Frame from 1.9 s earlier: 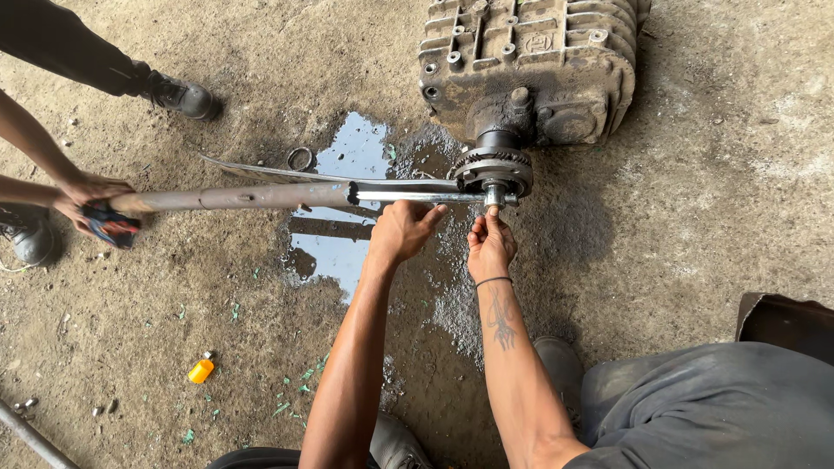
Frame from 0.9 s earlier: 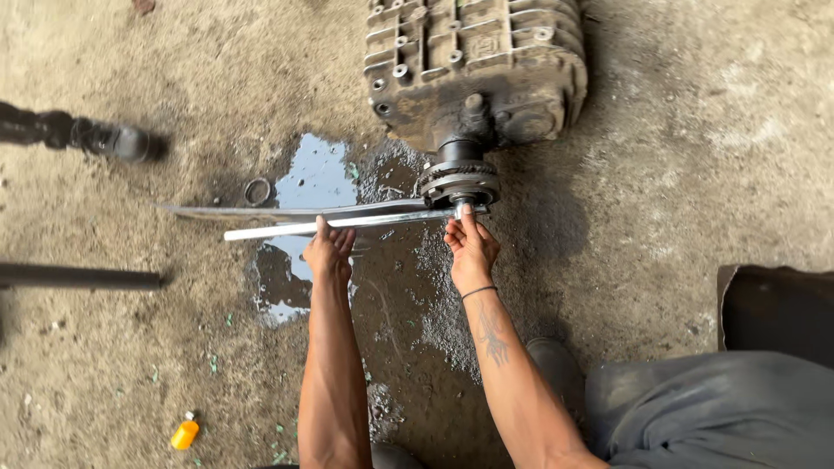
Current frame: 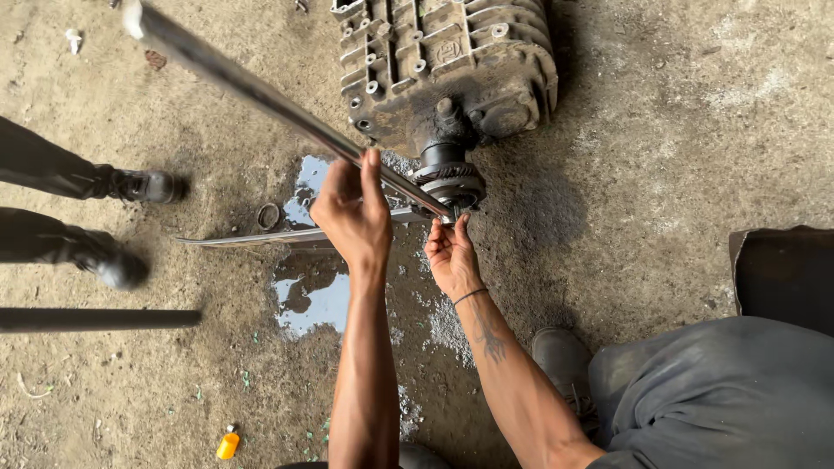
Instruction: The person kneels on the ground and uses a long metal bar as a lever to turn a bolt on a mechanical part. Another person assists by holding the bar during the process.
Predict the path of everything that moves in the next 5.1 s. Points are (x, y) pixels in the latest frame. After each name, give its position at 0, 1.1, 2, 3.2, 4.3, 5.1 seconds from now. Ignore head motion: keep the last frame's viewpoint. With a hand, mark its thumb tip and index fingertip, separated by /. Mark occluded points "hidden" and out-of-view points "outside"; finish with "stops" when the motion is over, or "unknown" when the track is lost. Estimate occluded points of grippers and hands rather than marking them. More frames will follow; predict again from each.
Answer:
chrome socket wrench bar: (319, 133) (281, 143) (270, 146) (377, 176) (393, 174) (385, 176)
left hand: (369, 154)/(373, 162) (314, 151)/(326, 162) (313, 156)/(325, 161) (366, 195)/(374, 233) (353, 349)/(333, 361) (365, 346)/(344, 354)
right hand: (469, 214)/(441, 221) (463, 214)/(440, 217) (453, 215)/(451, 216) (461, 215)/(451, 221) (450, 216)/(443, 222) (446, 215)/(441, 222)

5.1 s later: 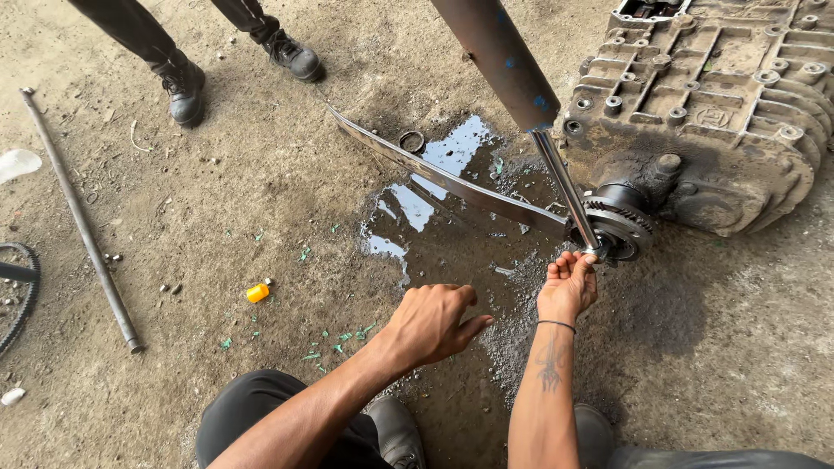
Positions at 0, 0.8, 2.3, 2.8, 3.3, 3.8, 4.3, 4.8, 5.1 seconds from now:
chrome socket wrench bar: (562, 182) (523, 180) (491, 204) (489, 208) (478, 198) (465, 204) (481, 139) (613, 99) (537, 84)
left hand: (491, 320)/(461, 312) (498, 319)/(468, 309) (502, 324)/(471, 316) (496, 324)/(468, 315) (444, 192)/(446, 203) (434, 183)/(439, 194) (506, 140)/(504, 143) (678, 153)/(665, 142) (601, 119)/(593, 120)

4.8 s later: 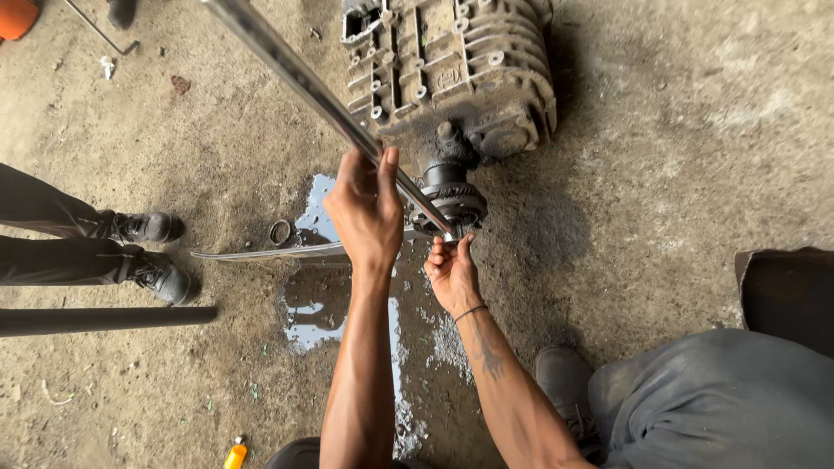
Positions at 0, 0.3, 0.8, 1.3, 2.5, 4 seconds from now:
chrome socket wrench bar: (349, 128) (283, 158) (286, 195) (289, 190) (341, 189) (389, 205)
left hand: (388, 152)/(382, 146) (324, 163)/(327, 164) (311, 193)/(315, 187) (307, 192)/(313, 187) (369, 240)/(365, 240) (425, 406)/(402, 383)
right hand: (474, 233)/(438, 243) (471, 234)/(440, 243) (474, 233)/(444, 244) (472, 229)/(452, 243) (455, 233)/(453, 238) (457, 238)/(454, 245)

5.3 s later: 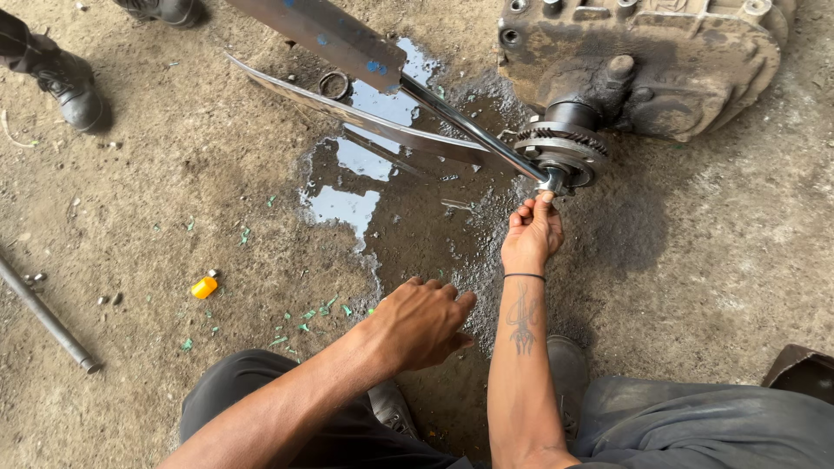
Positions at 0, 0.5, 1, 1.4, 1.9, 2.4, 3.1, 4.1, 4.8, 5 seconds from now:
chrome socket wrench bar: (463, 122) (458, 124) (444, 136) (441, 153) (442, 157) (424, 143) (408, 134) (446, 3) (441, 9) (430, 12)
left hand: (473, 346)/(454, 308) (469, 344)/(452, 308) (467, 341)/(450, 307) (466, 341)/(449, 305) (465, 328)/(447, 307) (388, 136)/(400, 147) (381, 117)/(392, 128) (526, 44)/(519, 50) (501, 38)/(499, 45) (491, 39)/(491, 50)
right hand: (549, 192)/(538, 198) (549, 193)/(539, 201) (546, 194)/(538, 201) (543, 194)/(536, 202) (542, 193)/(534, 201) (537, 185)/(535, 179) (551, 181)/(537, 176) (566, 182)/(537, 178) (555, 186)/(537, 182) (554, 182)/(536, 182)

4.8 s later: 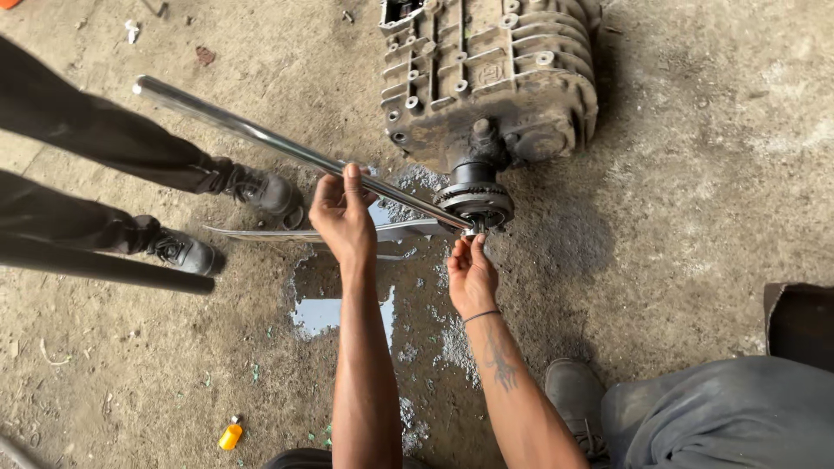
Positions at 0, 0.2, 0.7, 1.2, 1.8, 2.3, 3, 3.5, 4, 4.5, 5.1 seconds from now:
chrome socket wrench bar: (315, 159) (310, 163) (320, 171) (340, 165) (367, 184) (391, 208) (392, 213) (386, 223) (384, 224) (384, 225) (382, 242)
left hand: (351, 169)/(358, 170) (346, 171)/(357, 174) (396, 300)/(401, 286) (382, 380)/(372, 343) (410, 394)/(405, 350) (400, 398)/(404, 351) (410, 400)/(407, 358) (405, 400)/(403, 360) stops
right hand: (482, 237)/(467, 239) (480, 234)/(466, 240) (483, 237)/(469, 239) (479, 236)/(465, 241) (478, 243)/(464, 246) (469, 244)/(461, 244) (470, 247)/(474, 246) (469, 247)/(479, 244) (466, 247)/(484, 246) (467, 247)/(481, 250) (466, 249)/(473, 254)

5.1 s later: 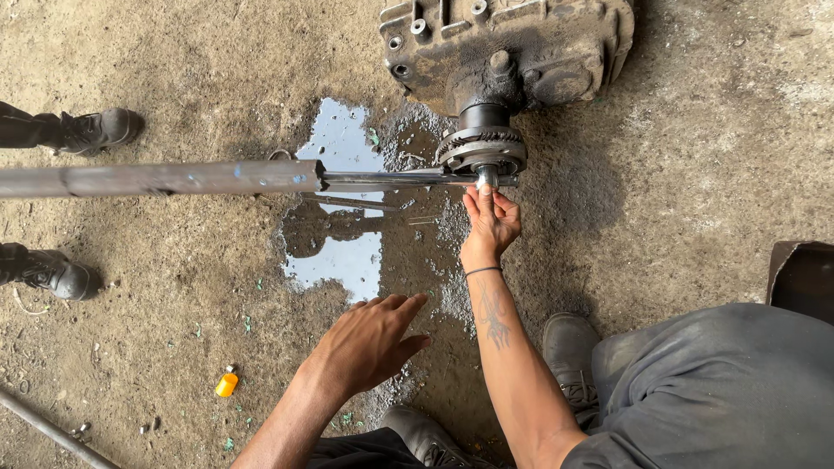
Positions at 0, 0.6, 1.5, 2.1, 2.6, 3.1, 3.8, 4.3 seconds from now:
chrome socket wrench bar: (394, 180) (404, 189) (372, 191) (354, 191) (359, 192) (317, 171) (308, 81) (349, 110)
left hand: (424, 342)/(420, 299) (422, 341)/(419, 298) (372, 182)/(378, 196) (345, 179)/(349, 189) (346, 183)/(349, 192) (361, 163)/(355, 166) (374, 93)/(376, 97) (403, 116)/(402, 127)
right hand: (486, 188)/(492, 194) (481, 189)/(493, 196) (469, 190)/(507, 180) (476, 188)/(495, 180) (484, 181)/(474, 191) (488, 184)/(468, 194) (491, 169)/(468, 180) (517, 188)/(491, 196)

